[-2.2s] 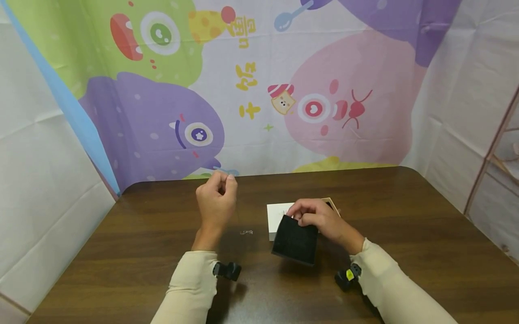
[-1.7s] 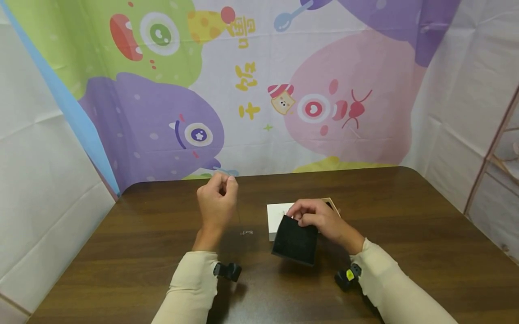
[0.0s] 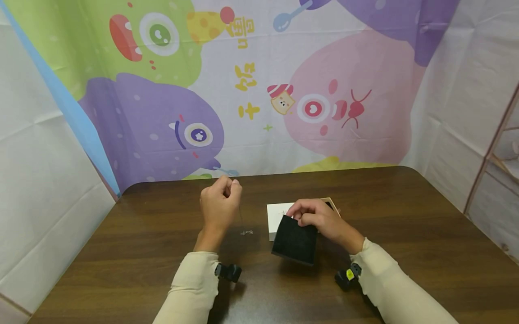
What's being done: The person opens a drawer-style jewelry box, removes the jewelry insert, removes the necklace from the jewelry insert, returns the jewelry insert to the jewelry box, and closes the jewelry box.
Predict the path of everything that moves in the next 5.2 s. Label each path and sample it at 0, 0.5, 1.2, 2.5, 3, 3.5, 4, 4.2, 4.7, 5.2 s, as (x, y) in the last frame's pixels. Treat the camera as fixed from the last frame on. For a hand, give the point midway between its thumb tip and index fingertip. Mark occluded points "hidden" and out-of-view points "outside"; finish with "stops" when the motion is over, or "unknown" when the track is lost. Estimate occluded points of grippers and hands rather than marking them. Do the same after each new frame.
left hand: (231, 188) (231, 189) (234, 191) (238, 199) (240, 202) (240, 204) (237, 206) (237, 207) (238, 212) (237, 214)

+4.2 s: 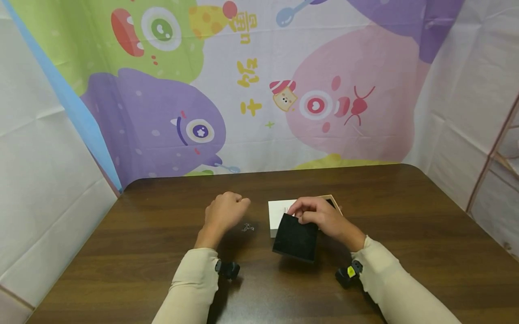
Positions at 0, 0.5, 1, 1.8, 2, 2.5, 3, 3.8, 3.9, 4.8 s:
black foam jewelry insert: (296, 238) (296, 237) (296, 237) (296, 238) (295, 238) (296, 236) (297, 233) (298, 230) (298, 230) (301, 225)
left hand: (238, 203) (239, 208) (238, 210) (238, 211) (240, 211) (244, 210) (253, 214) (260, 218) (261, 218) (267, 221)

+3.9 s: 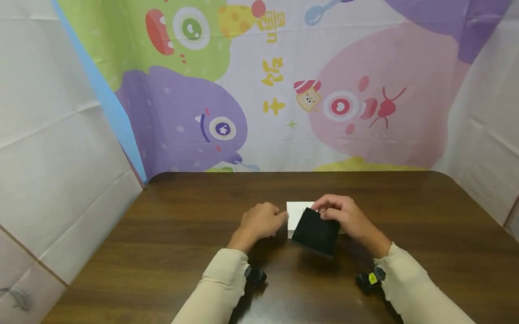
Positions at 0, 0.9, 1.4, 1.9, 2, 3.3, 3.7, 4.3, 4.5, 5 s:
black foam jewelry insert: (316, 232) (319, 228) (321, 223) (323, 219) (323, 219) (341, 201) (343, 201) stops
right hand: (312, 209) (316, 206) (319, 203) (321, 199) (322, 198) (347, 186) (350, 187) stops

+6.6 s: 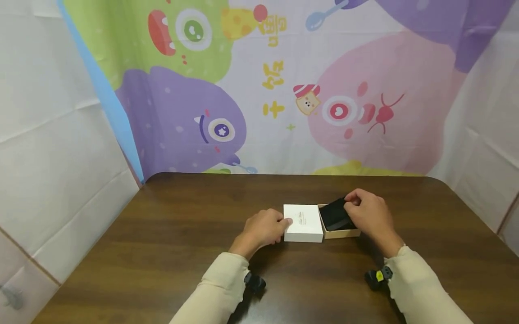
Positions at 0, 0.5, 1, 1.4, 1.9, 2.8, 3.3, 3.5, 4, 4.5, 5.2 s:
right hand: (340, 199) (340, 204) (339, 206) (339, 207) (341, 207) (342, 209) (342, 210) (343, 210) (344, 211) (344, 213) (347, 217)

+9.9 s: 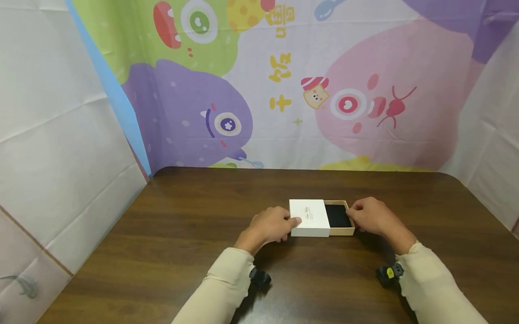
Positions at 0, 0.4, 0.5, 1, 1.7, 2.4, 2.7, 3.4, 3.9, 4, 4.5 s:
brown cardboard jewelry box drawer: (339, 219) (338, 219) (338, 219) (337, 218) (335, 218) (333, 219) (333, 219) (330, 218) (328, 217) (328, 217) hidden
right hand: (341, 213) (340, 213) (340, 214) (337, 214) (334, 215) (331, 216) (329, 216) (325, 215) stops

